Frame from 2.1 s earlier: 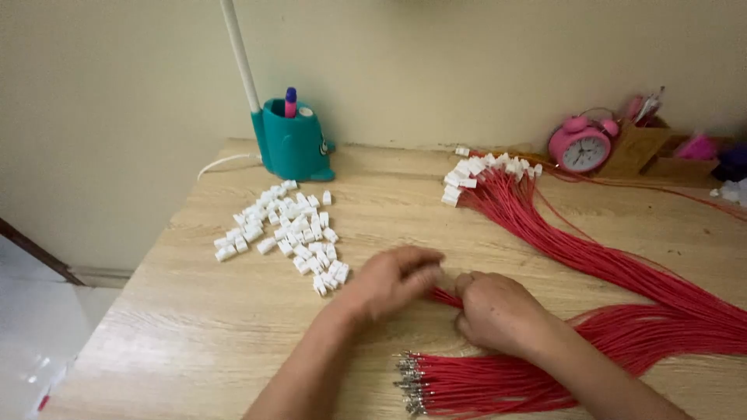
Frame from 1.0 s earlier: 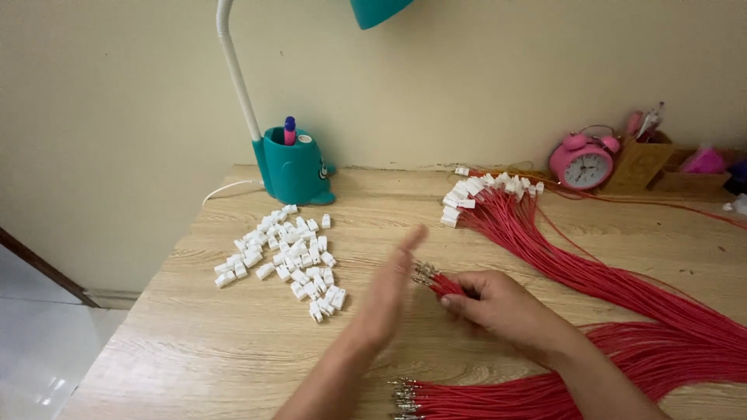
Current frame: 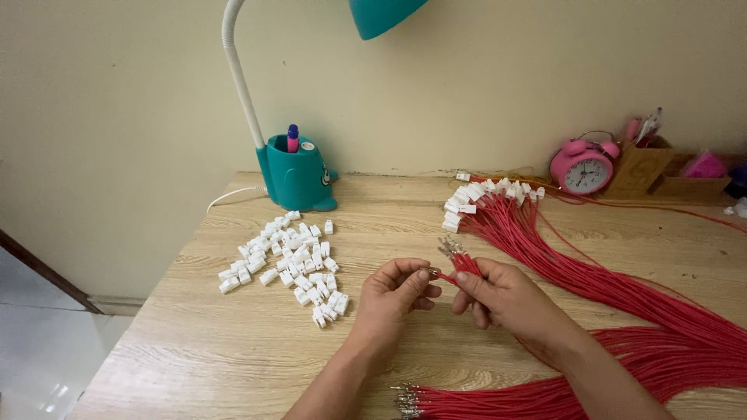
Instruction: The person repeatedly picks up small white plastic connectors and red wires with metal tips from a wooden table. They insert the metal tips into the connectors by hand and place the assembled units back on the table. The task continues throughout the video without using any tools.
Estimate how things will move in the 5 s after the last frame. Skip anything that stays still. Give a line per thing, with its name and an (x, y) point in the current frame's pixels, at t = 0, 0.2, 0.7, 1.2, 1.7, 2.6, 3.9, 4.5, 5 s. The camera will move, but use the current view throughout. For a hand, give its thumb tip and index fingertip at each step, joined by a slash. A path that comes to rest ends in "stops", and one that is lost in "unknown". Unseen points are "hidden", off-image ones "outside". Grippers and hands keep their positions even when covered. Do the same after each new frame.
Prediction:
pile of white plastic connectors: (294, 260) (294, 260) (294, 260) (294, 260) (294, 260) (304, 260) (346, 269) (341, 283) (356, 273)
left hand: (426, 276)/(427, 269) (427, 274)/(427, 265) (432, 279)/(427, 269) (435, 279)/(430, 273) (433, 279)/(436, 278) (290, 231)/(279, 209) (379, 230)/(363, 213) (340, 324)/(318, 252) (374, 320)/(353, 255)

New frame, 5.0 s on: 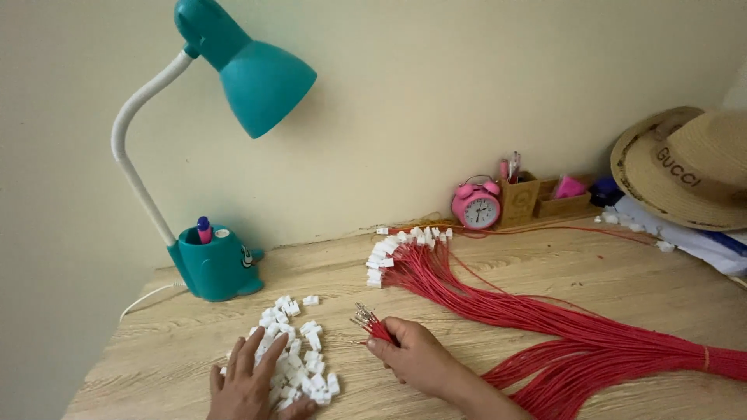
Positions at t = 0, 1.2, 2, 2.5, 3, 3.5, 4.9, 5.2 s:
small bunch of red wires with metal tips: (379, 331) (379, 333) (397, 311) (400, 309) (401, 311) (399, 310) (397, 316) (394, 318)
pile of white plastic connectors: (292, 352) (277, 346) (256, 359) stops
white plastic connector: hidden hidden (348, 309) (356, 308) (358, 309) (358, 311) (368, 315) (370, 318)
left hand: (315, 400)/(284, 335) (332, 397)/(331, 390) (342, 314)/(344, 293) (354, 311)/(347, 306) (355, 315)/(355, 295) (357, 314)/(354, 302) (363, 317)/(360, 308) (367, 320)/(365, 310)
right hand: (369, 342)/(384, 350) (368, 343)/(378, 352) (380, 320)/(380, 322) (382, 316)/(375, 311) (385, 317)/(382, 326) (383, 316)/(390, 330) (380, 323)/(375, 316) (378, 325)/(373, 319)

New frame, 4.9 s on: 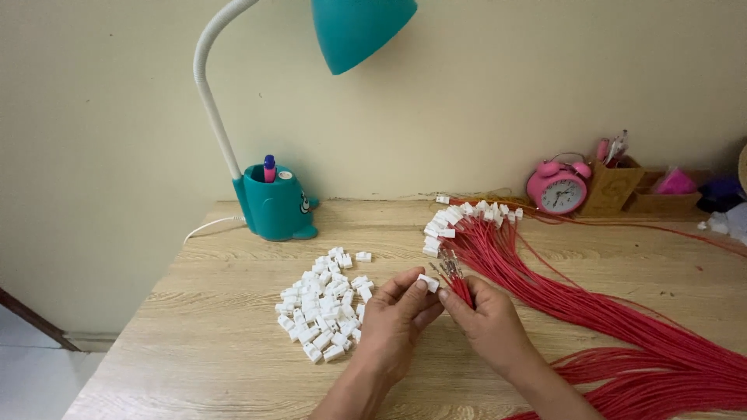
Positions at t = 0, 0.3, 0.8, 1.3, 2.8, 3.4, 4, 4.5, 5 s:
small bunch of red wires with metal tips: (460, 289) (457, 291) (470, 274) (450, 290) (456, 285) (466, 281) (469, 285) (467, 285) (463, 290)
white plastic connector: (428, 282) (430, 286) (409, 265) hidden (405, 280) hidden hidden hidden hidden
left hand: (423, 284)/(420, 274) (427, 287)/(424, 277) (417, 271)/(395, 248) (415, 275)/(415, 266) (383, 343)/(394, 320) (415, 291)/(410, 275) (406, 290)/(410, 279) stops
right hand: (442, 293)/(435, 285) (439, 295)/(432, 287) (454, 281)/(448, 286) (436, 300)/(437, 307) (440, 288)/(440, 301) (445, 286)/(449, 303) (446, 294)/(452, 304) (448, 297)/(456, 305) (438, 300)/(437, 303)

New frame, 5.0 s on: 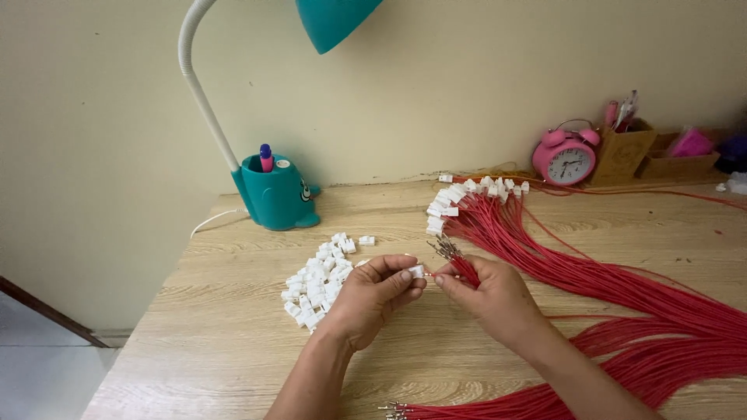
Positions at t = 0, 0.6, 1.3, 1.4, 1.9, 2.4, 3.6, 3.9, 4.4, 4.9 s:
white plastic connector: hidden (409, 258) hidden hidden hidden hidden (426, 257) stops
left hand: (408, 276)/(412, 264) (421, 282)/(424, 270) (419, 276)/(420, 264) (416, 272)/(418, 261) (432, 276)/(441, 252) (427, 267)/(432, 271) (385, 312)/(389, 313) (385, 316)/(390, 316) (417, 268)/(422, 265) (417, 264)/(412, 249)
right hand: (440, 280)/(439, 283) (441, 283)/(441, 289) (441, 270)/(441, 276) (450, 257)/(449, 271) (439, 275)/(440, 286) (439, 280)/(434, 277) (444, 272)/(437, 269) (446, 269)/(438, 266) (452, 260)/(442, 260) (444, 267)/(436, 263)

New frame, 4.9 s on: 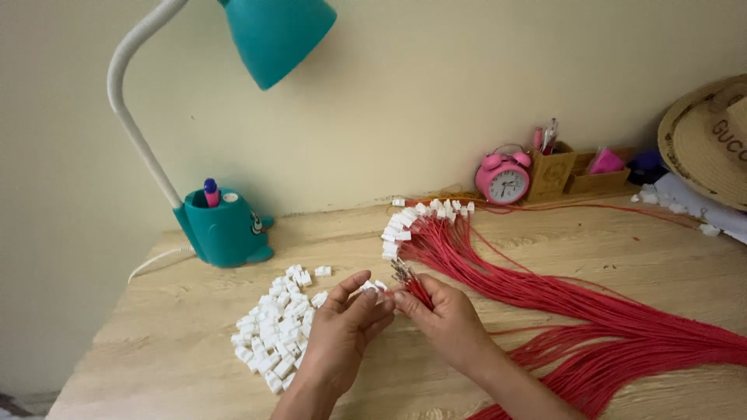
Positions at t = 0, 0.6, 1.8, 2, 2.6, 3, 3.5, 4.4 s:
small bunch of red wires with metal tips: (418, 291) (419, 286) (416, 289) (419, 288) (416, 290) (423, 284) (422, 288) (405, 300)
left hand: (371, 292)/(367, 276) (379, 293)/(381, 286) (374, 297)/(375, 281) (372, 298)/(373, 280) (382, 297)/(385, 298) (373, 294)/(378, 286) (370, 296)/(374, 283) (383, 304)/(383, 297)
right hand: (397, 293)/(389, 289) (399, 290)/(400, 298) (397, 295)/(392, 289) (401, 295)/(397, 284) (396, 297)/(393, 290) (403, 291)/(401, 291) (401, 300)/(402, 296) (395, 311)/(411, 316)

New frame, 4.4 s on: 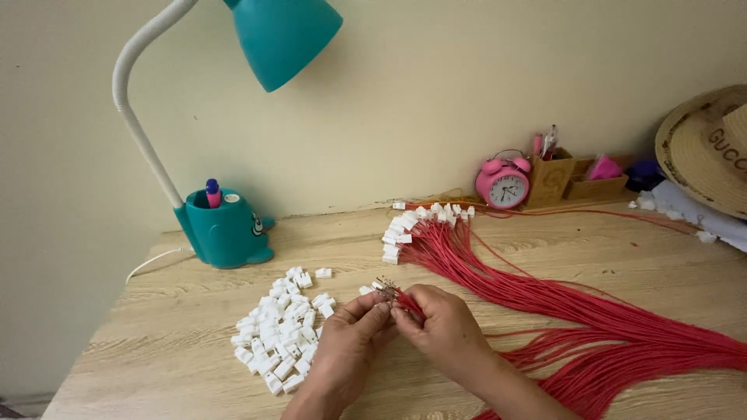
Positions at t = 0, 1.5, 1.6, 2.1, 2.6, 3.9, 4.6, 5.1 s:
small bunch of red wires with metal tips: (407, 303) (406, 299) (405, 297) (406, 295) (410, 295) (408, 293) (416, 290) (411, 295)
left hand: (386, 307)/(385, 301) (387, 300)/(390, 308) (387, 301)/(388, 302) (381, 299)/(381, 291) (378, 298)/(379, 293) (390, 309)/(387, 284) stops
right hand: (397, 314)/(413, 319) (391, 308)/(391, 311) (394, 306)/(391, 305) (395, 305)/(390, 312) (394, 305)/(393, 301) (398, 302)/(409, 312) (399, 297)/(397, 303) (397, 306)/(393, 304)

